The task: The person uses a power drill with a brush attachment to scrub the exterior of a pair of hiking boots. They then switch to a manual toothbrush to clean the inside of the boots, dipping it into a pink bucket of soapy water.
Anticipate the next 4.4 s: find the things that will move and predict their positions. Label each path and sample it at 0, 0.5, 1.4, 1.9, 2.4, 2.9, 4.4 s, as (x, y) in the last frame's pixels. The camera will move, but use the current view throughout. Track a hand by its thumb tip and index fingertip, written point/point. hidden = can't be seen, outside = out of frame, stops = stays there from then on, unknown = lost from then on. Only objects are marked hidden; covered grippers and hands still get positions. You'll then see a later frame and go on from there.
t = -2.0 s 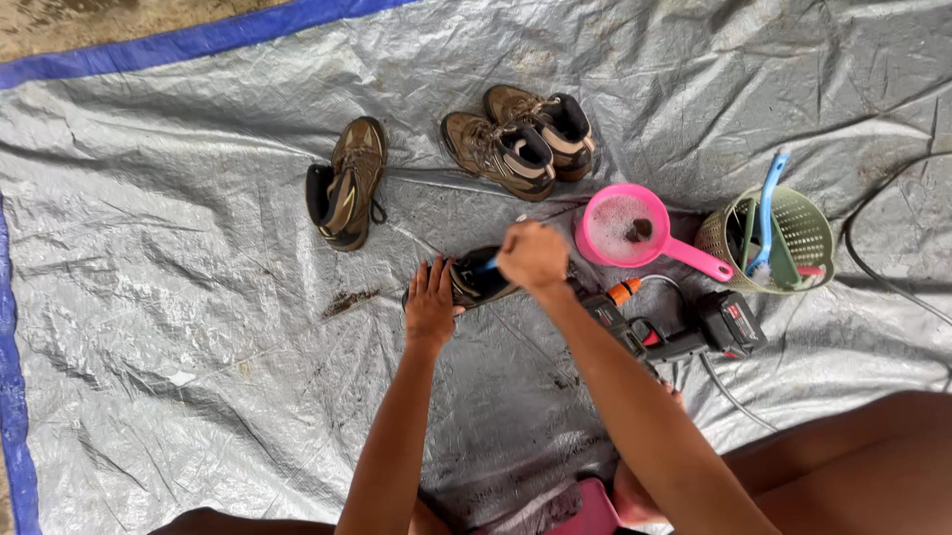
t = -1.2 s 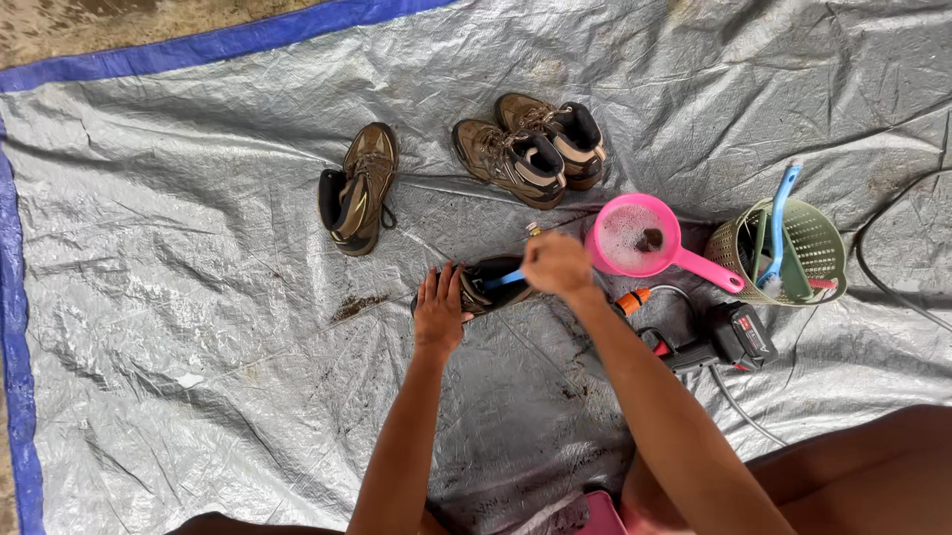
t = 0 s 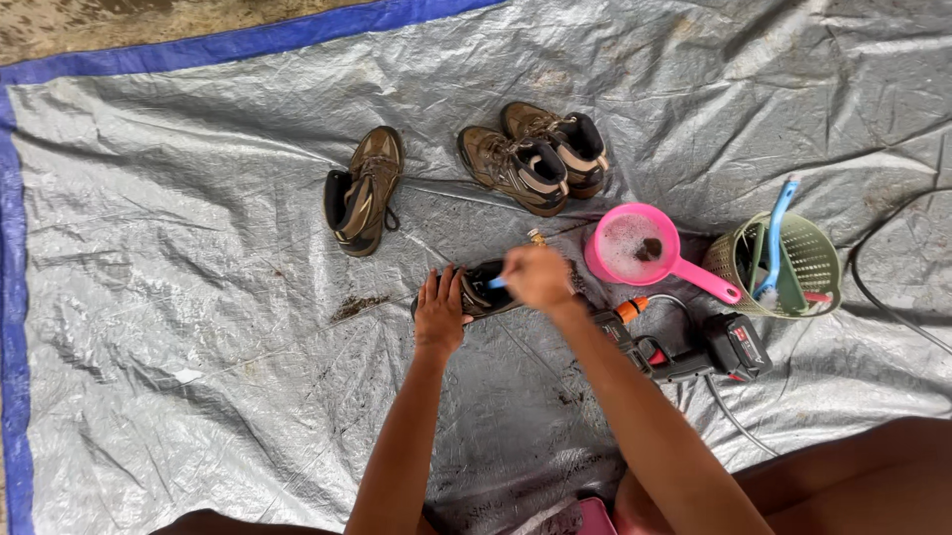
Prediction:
small blue scrub brush: (498, 282) (502, 295) (617, 237) (621, 249) (624, 259) (522, 282) hidden
left hand: (471, 317)/(460, 268) (470, 319)/(462, 269) (525, 282)/(511, 259) (540, 295)/(527, 269) (485, 285)/(474, 267) (479, 323)/(453, 280) (467, 329)/(454, 279)
right hand: (508, 275)/(503, 272) (512, 287)/(512, 289) (661, 235)/(644, 236) (612, 282)/(614, 283) (640, 259)/(643, 258) (548, 284)/(545, 275) (491, 304)/(491, 300)

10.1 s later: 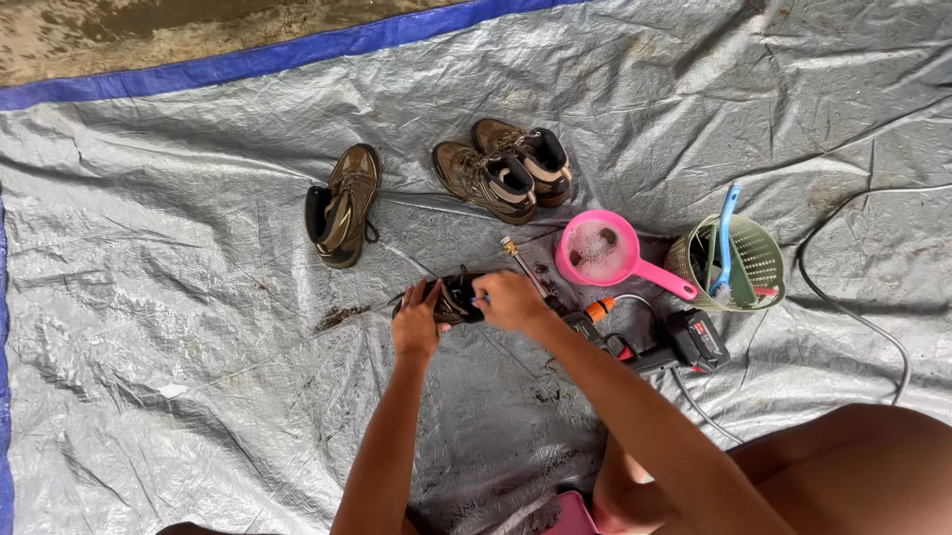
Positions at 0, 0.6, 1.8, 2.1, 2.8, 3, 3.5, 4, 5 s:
small blue scrub brush: (483, 299) (486, 287) (475, 293) (470, 296) (486, 289) (491, 287) (474, 296) (464, 296) (446, 297)
left hand: (449, 328)/(441, 280) (451, 326)/(441, 279) (450, 324)/(440, 278) (450, 325)/(439, 280) (451, 320)/(440, 278) (450, 323)/(441, 280) (449, 321)/(439, 279) (474, 321)/(444, 320) (453, 329)/(417, 248)
right hand: (478, 304)/(482, 300) (477, 298)/(480, 287) (471, 299)/(476, 298) (467, 300)/(469, 300) (462, 296)/(471, 297) (494, 284)/(500, 281) (465, 301)/(471, 297) (469, 290)/(476, 284) (460, 321)/(464, 320)

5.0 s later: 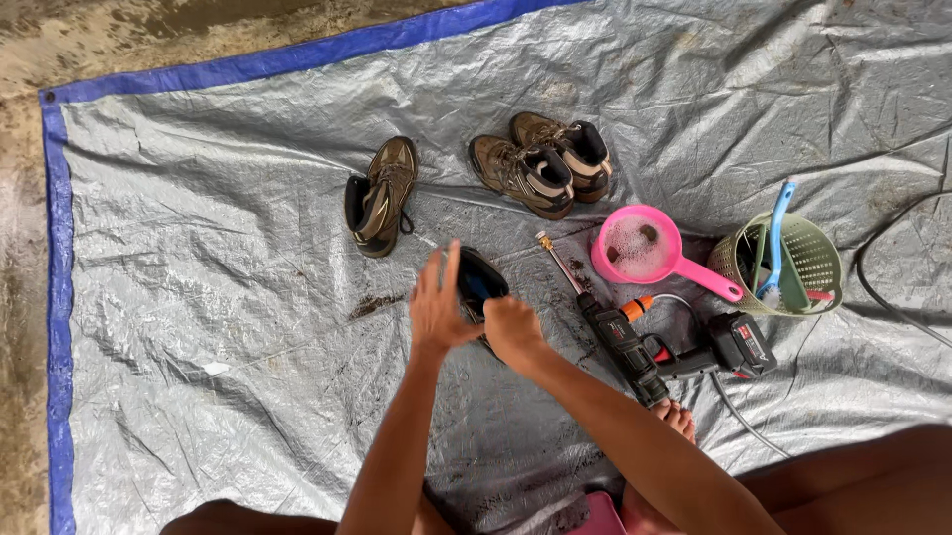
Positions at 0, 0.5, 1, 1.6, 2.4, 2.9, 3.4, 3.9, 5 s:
small blue scrub brush: (478, 290) (490, 270) (489, 277) (493, 267) (495, 267) (495, 272) (496, 277) hidden (497, 276)
left hand: (485, 322)/(452, 239) (492, 308)/(472, 234) stops
right hand: (491, 315)/(495, 314) (501, 283)/(503, 287) (498, 298)/(499, 294) (488, 302)/(508, 288) (489, 301)/(501, 298) (474, 312)/(490, 305) (482, 323)/(502, 313) (489, 294)/(504, 285) (482, 315)/(507, 294)

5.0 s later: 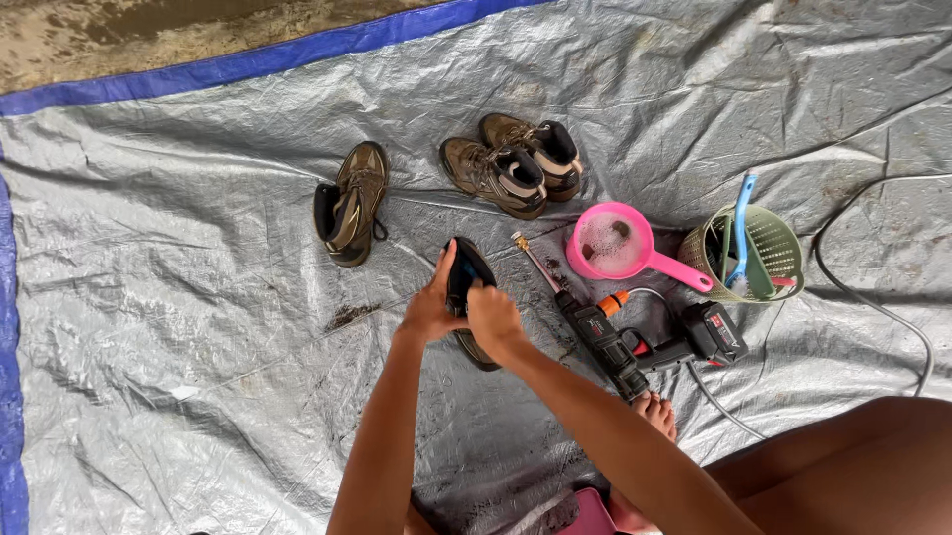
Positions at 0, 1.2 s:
right hand: (461, 318)/(484, 295) (462, 320)/(478, 318)

